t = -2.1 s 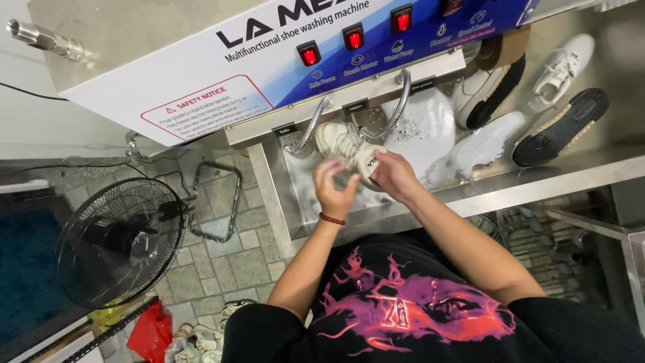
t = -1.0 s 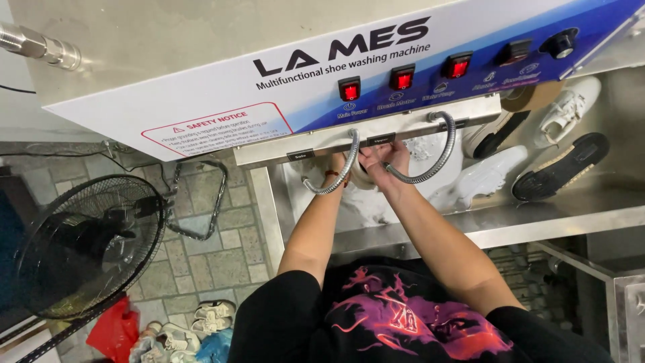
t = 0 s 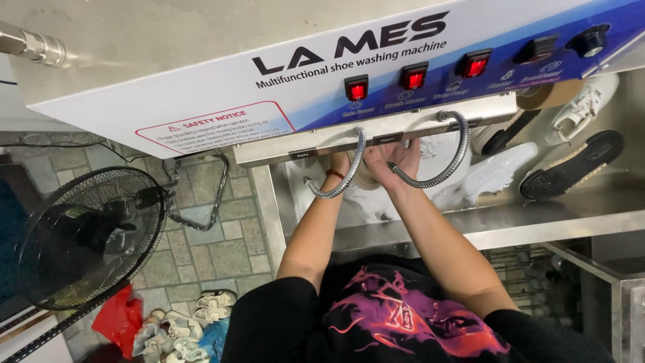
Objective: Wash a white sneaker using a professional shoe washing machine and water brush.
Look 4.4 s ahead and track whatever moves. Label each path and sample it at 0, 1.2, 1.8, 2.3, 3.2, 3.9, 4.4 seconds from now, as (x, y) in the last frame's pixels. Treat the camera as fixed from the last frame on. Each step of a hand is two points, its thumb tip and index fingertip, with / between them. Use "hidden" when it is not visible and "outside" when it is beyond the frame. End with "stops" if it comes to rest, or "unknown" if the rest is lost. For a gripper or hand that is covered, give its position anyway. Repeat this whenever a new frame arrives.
left hand: (339, 129)/(345, 125) (320, 151)/(329, 139) (343, 210)/(344, 179) (353, 148)/(357, 149) (356, 148)/(358, 138) (355, 144)/(360, 143) (355, 143)/(361, 143)
right hand: (416, 122)/(383, 110) (383, 147)/(382, 152) (374, 150)/(371, 149) (378, 145)/(375, 140) (376, 147)/(375, 144) (372, 148)/(373, 142) (358, 205)/(380, 162)

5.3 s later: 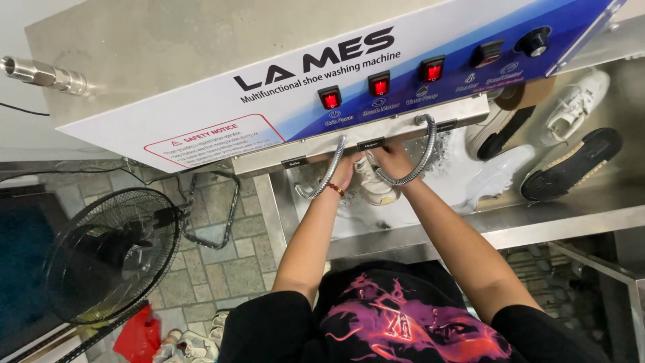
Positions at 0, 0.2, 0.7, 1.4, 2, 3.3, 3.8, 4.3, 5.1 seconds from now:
off-white lace-up sneaker: (374, 179) (361, 178) (364, 176) (363, 164) (364, 175) (364, 164) (363, 176) (365, 162) (360, 154)
left hand: (363, 154)/(359, 136) (360, 152)/(353, 137) (360, 149)/(349, 134) (341, 146)/(339, 138) (350, 157)/(352, 152) (339, 131)/(340, 128) (343, 154)/(342, 147) (344, 135)/(348, 132) (342, 148)/(362, 144)
right hand: (372, 145)/(372, 147) (369, 157)/(367, 152) (371, 147)/(363, 147) (366, 127)/(361, 124) (366, 152)/(363, 147) (372, 123)/(370, 122) (371, 145)/(365, 145) (374, 147)/(371, 139) (377, 141)/(375, 130)

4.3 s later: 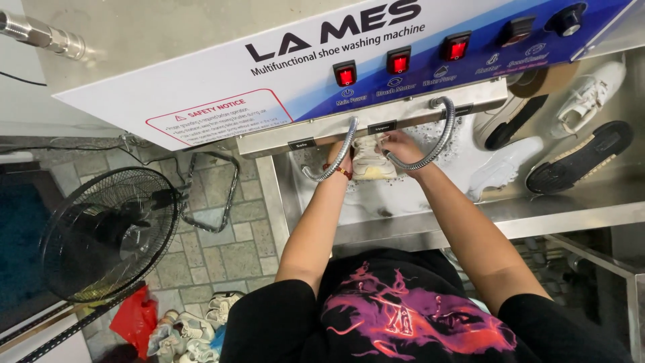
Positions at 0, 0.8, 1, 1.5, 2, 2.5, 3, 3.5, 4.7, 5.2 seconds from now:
off-white lace-up sneaker: (371, 158) (367, 150) (365, 152) (370, 166) (367, 162) (370, 175) (362, 211) (372, 216) (387, 194) (377, 161)
left hand: (350, 129)/(353, 126) (348, 144)/(369, 140) (345, 144)/(371, 137) (349, 163)/(376, 153) (343, 157)/(373, 150) (350, 175)/(380, 165) (343, 208)/(368, 205) (344, 198)/(369, 202) (356, 160)/(358, 157) (304, 219)/(307, 212)
right hand: (381, 144)/(378, 135) (385, 138)/(383, 126) (380, 137)/(377, 123) (392, 152)/(383, 146) (379, 147)/(372, 136) (380, 169)/(377, 148) (384, 195)/(380, 185) (430, 204)/(425, 205) (421, 175)/(382, 174) (416, 118)/(387, 114)

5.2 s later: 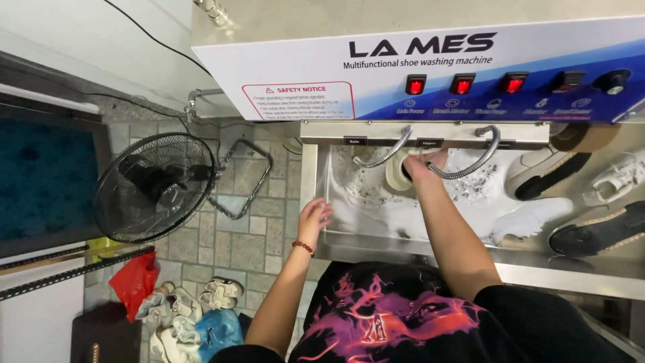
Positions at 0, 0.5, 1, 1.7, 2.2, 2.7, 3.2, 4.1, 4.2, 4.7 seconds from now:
left hand: (322, 203)/(325, 199) (332, 201)/(334, 195) (356, 191)/(357, 184) (384, 154)/(400, 154) (388, 155)/(393, 155) (388, 163)/(396, 162) (387, 148)/(386, 145) (381, 162)/(392, 158) (383, 157)/(393, 156) (401, 154)/(397, 144)
right hand: (446, 137)/(420, 129) (432, 136)/(424, 127) (431, 136)/(423, 129) (430, 139)/(414, 129) (443, 138)/(422, 125) (448, 140)/(417, 133) (444, 131)/(422, 117) (454, 134)/(414, 131) (456, 141)/(423, 136) (412, 156)/(411, 149)

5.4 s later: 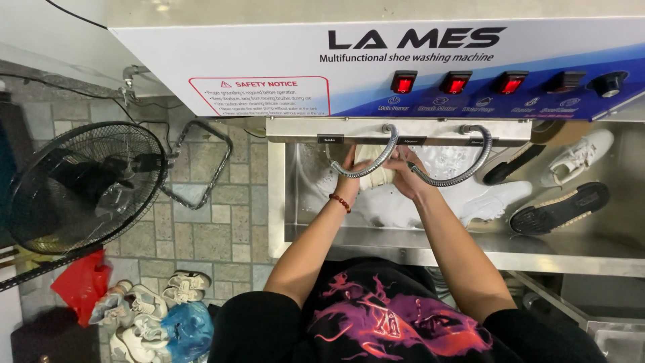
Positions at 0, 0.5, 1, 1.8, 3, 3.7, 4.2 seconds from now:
off-white lace-up sneaker: (374, 167) (369, 191) (377, 183) (371, 174) (373, 169) stops
left hand: (370, 162)/(364, 143) (357, 178)/(355, 163) (351, 151)/(354, 151) (351, 150)/(358, 147) (368, 150)/(366, 143) (370, 149)/(362, 134) (370, 149)/(362, 137)
right hand: (384, 163)/(396, 159) (377, 214)/(368, 189) (428, 149)/(390, 142) (419, 133)/(386, 121) (400, 153)/(388, 143) (383, 163)/(381, 152) (385, 163)/(381, 154)

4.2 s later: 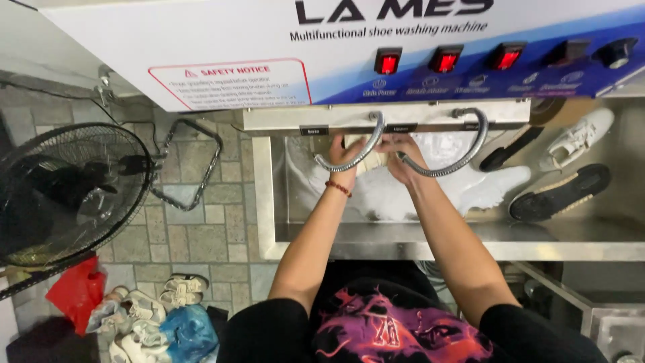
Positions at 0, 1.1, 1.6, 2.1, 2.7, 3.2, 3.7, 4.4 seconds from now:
off-white lace-up sneaker: (368, 154) (362, 142) (362, 144) (362, 137) (360, 135) (364, 137) (361, 136) (367, 145)
left hand: (363, 135)/(354, 123) (359, 134)/(349, 119) (355, 134)/(347, 120) (356, 127)/(348, 113) (350, 122)/(347, 112) (351, 133)/(348, 121) (359, 127)/(352, 121) (368, 155)/(348, 130)
right hand: (378, 150)/(374, 140) (372, 144)/(376, 131) (367, 152)/(364, 136) (365, 144)/(363, 127) (367, 142)/(369, 136) (366, 151)/(369, 143) (365, 136)/(369, 123) (379, 158)/(378, 146)

